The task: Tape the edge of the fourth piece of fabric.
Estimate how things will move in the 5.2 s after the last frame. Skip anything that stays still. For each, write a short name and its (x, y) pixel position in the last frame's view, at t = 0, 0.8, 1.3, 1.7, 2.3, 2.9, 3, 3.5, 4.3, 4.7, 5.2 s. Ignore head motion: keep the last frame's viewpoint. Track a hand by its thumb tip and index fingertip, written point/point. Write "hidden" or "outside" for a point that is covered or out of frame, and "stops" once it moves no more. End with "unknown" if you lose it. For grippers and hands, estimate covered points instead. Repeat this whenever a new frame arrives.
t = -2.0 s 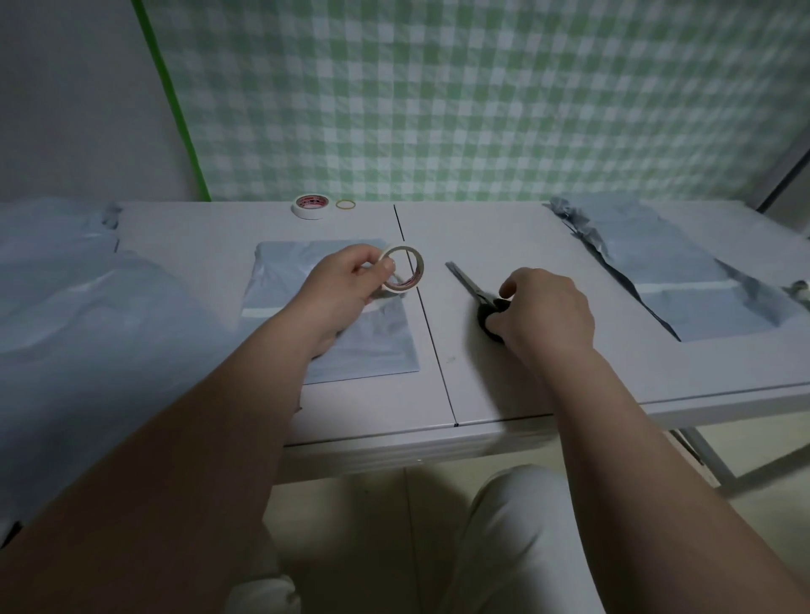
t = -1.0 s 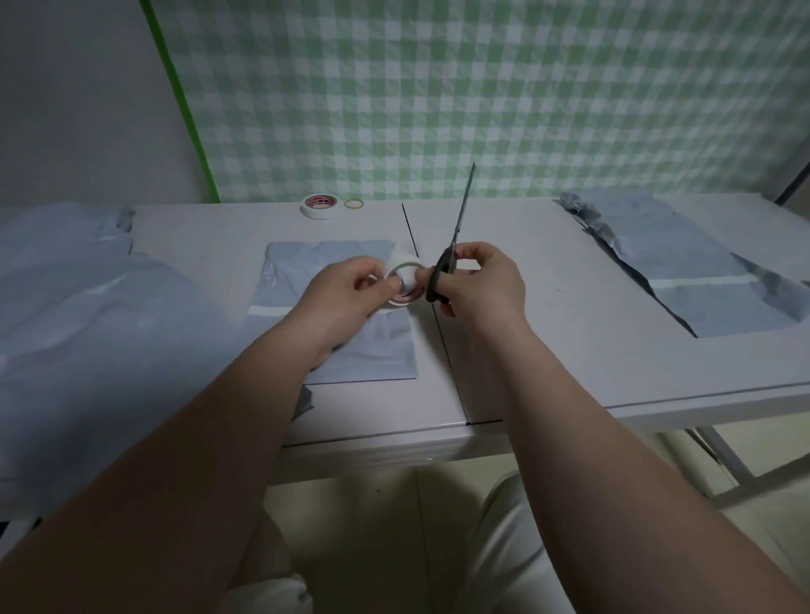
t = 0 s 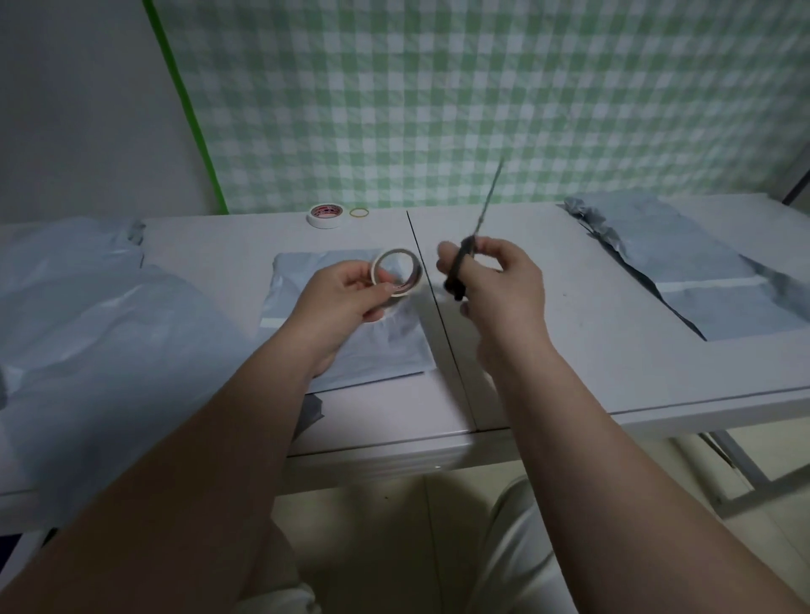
white tape roll: (396, 272) (382, 274) (380, 273) (379, 273) (371, 264) stops
black-handled scissors: (470, 244) (438, 333) (433, 334) (431, 335) (447, 324) (443, 312) (441, 311) (443, 302) (440, 303) stops
left hand: (389, 289)/(395, 282) (379, 282)/(387, 288) (375, 284)/(388, 290) (374, 284)/(387, 291) (371, 278)/(382, 284) stops
right hand: (438, 245)/(458, 247) (436, 306)/(432, 338) (426, 310)/(431, 338) (421, 312)/(433, 343) (439, 304)/(454, 343) (439, 289)/(433, 315) (434, 287)/(428, 315) (434, 278)/(438, 306) (428, 280)/(430, 309) (423, 276)/(429, 306) (429, 285)/(433, 313)

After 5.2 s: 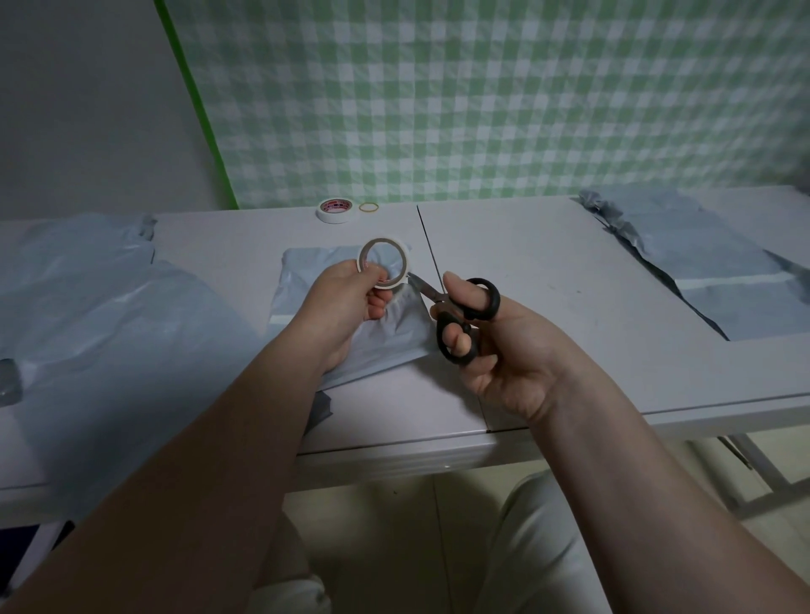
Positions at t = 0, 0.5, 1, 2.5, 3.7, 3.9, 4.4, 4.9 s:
white tape roll: (383, 262) (380, 263) (474, 259) hidden (493, 300) stops
black-handled scissors: (449, 304) (446, 310) (537, 280) (552, 303) stops
blue-gray folded bag with tape strip: (357, 314) (357, 314) (357, 314) (343, 309) (567, 210) (573, 223) (577, 234) (574, 237)
left hand: (377, 270)/(389, 282) (376, 273)/(389, 281) (470, 265)/(465, 271) (281, 307)/(285, 285) (522, 210)/(520, 178) (526, 211)/(521, 185) (536, 232)/(541, 187) (524, 230)/(508, 209)
right hand: (440, 282)/(444, 311) (433, 290)/(436, 317) (531, 291)/(546, 283) (420, 269)/(425, 296) (596, 183)/(599, 197) (607, 212)/(628, 214) (554, 219)/(567, 196) (551, 221)/(569, 203)

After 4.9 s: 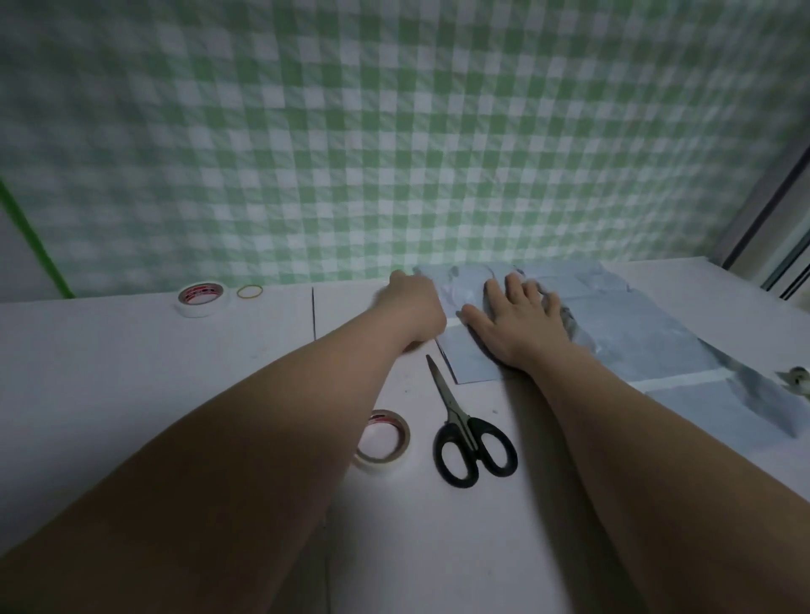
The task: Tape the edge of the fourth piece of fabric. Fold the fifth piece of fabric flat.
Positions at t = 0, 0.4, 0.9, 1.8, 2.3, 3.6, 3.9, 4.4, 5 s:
blue-gray bag with dark flap: outside outside outside outside (139, 491) (119, 497) outside (115, 248) (138, 464)
left hand: (435, 318)/(420, 290) (345, 330)/(351, 324) outside outside outside outside outside outside outside/(9, 511)
right hand: (466, 307)/(487, 282) (430, 350)/(447, 351) (313, 402)/(328, 369) (7, 526)/(23, 519) (246, 423)/(250, 429) (207, 348)/(215, 347) (194, 224)/(179, 236) (246, 115)/(194, 94) (306, 443)/(289, 437)

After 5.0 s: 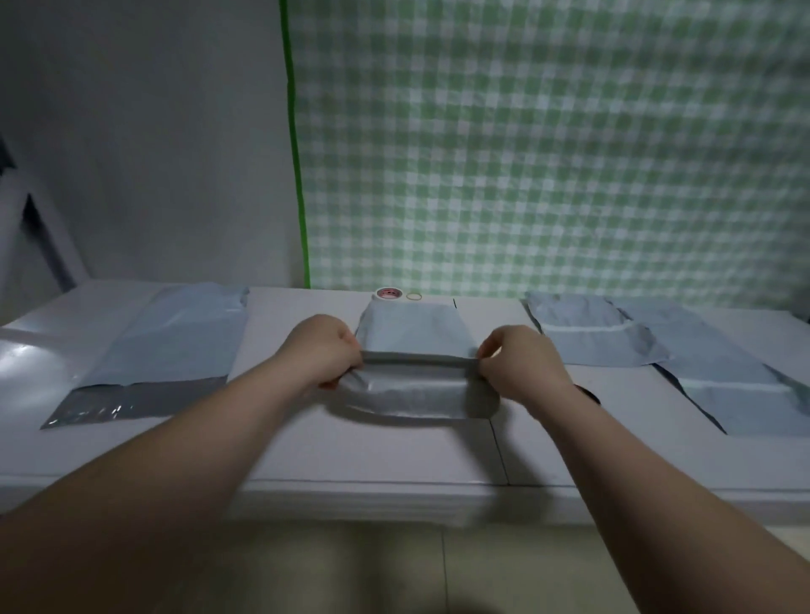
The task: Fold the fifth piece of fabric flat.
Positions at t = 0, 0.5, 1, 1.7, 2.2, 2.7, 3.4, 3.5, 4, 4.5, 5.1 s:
blue-gray bag with dark flap: (413, 354) (416, 409) (416, 423) (417, 420) (414, 418) (416, 417) (412, 427) (413, 424) (415, 403) stops
left hand: (355, 364)/(358, 366) (346, 454)/(351, 460) (417, 367)/(430, 338) (413, 393)/(425, 364) (416, 409)/(407, 360) (410, 410)/(406, 363) (344, 553)/(397, 440) (342, 518)/(396, 440) (369, 435)/(335, 469) (358, 420)/(331, 448) (340, 422)/(355, 421)
right hand: (490, 360)/(478, 359) (500, 448)/(489, 440) (417, 363)/(422, 328) (431, 379)/(438, 372) (424, 395)/(435, 370) (434, 397)/(439, 385) (447, 550)/(446, 423) (473, 556)/(451, 433) (482, 439)/(498, 475) (484, 433)/(492, 457) (488, 425)/(490, 442)

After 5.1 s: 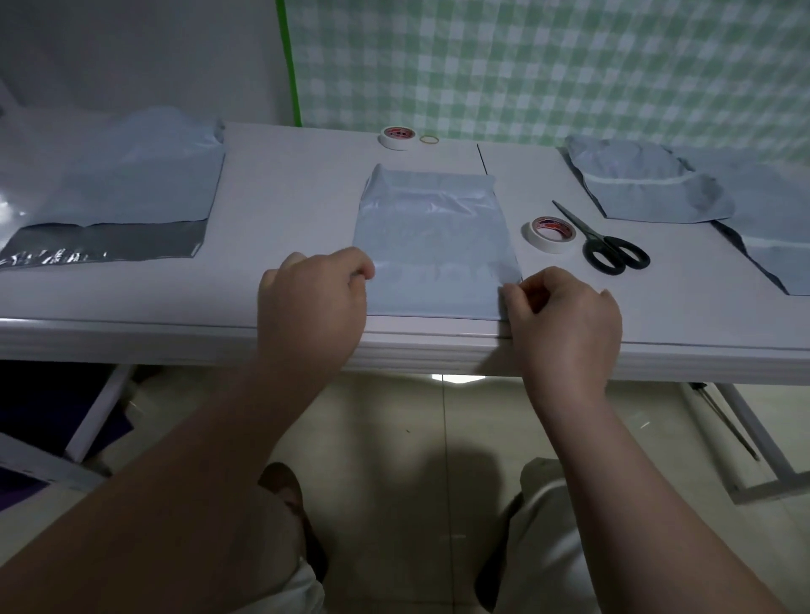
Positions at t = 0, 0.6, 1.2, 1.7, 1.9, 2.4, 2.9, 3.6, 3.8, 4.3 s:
left hand: (346, 269)/(363, 270) (357, 301)/(372, 290) (362, 301)/(361, 279) (368, 298)/(350, 269) (376, 300)/(349, 268) (374, 302)/(351, 258) (367, 294)/(354, 248) (482, 355)/(495, 293) (457, 366)/(467, 306) (366, 354)/(378, 306)
right hand: (520, 276)/(520, 295) (519, 284)/(526, 272) (397, 287)/(385, 265) (393, 289)/(388, 262) (394, 288)/(386, 254) (466, 292)/(464, 249) (526, 297)/(523, 253) (505, 346)/(488, 314) (496, 354)/(484, 333) (492, 357)/(487, 329)

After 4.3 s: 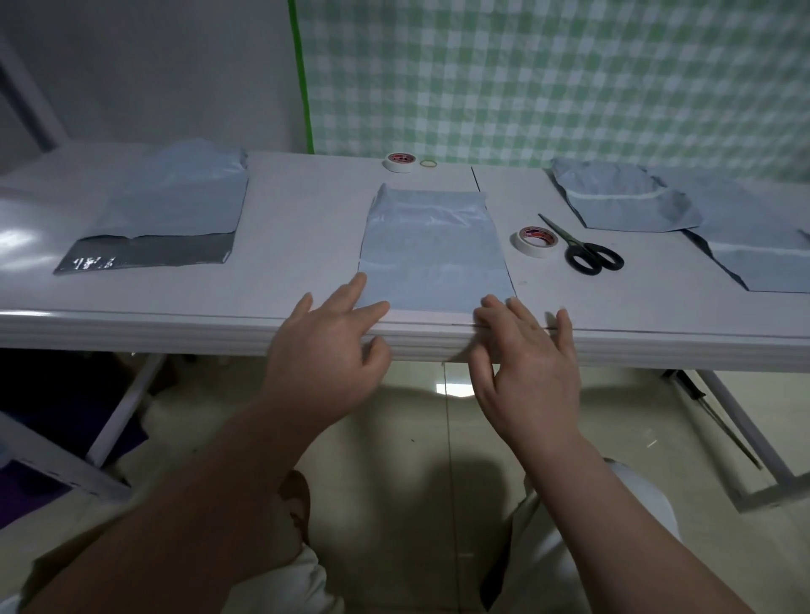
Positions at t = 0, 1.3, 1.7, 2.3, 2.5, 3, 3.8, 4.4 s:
left hand: (374, 337)/(384, 301) (376, 365)/(386, 328) (373, 335)/(368, 332) (466, 294)/(484, 287) (466, 296)/(488, 290) (467, 294)/(487, 287) (466, 292)/(488, 284) (476, 276)/(490, 280)
right hand: (484, 343)/(479, 321) (468, 368)/(469, 319) (504, 329)/(498, 330) (498, 277)/(489, 272) (487, 280)/(484, 273) (489, 282)/(502, 274) (495, 274)/(497, 269) (491, 284)/(497, 271)

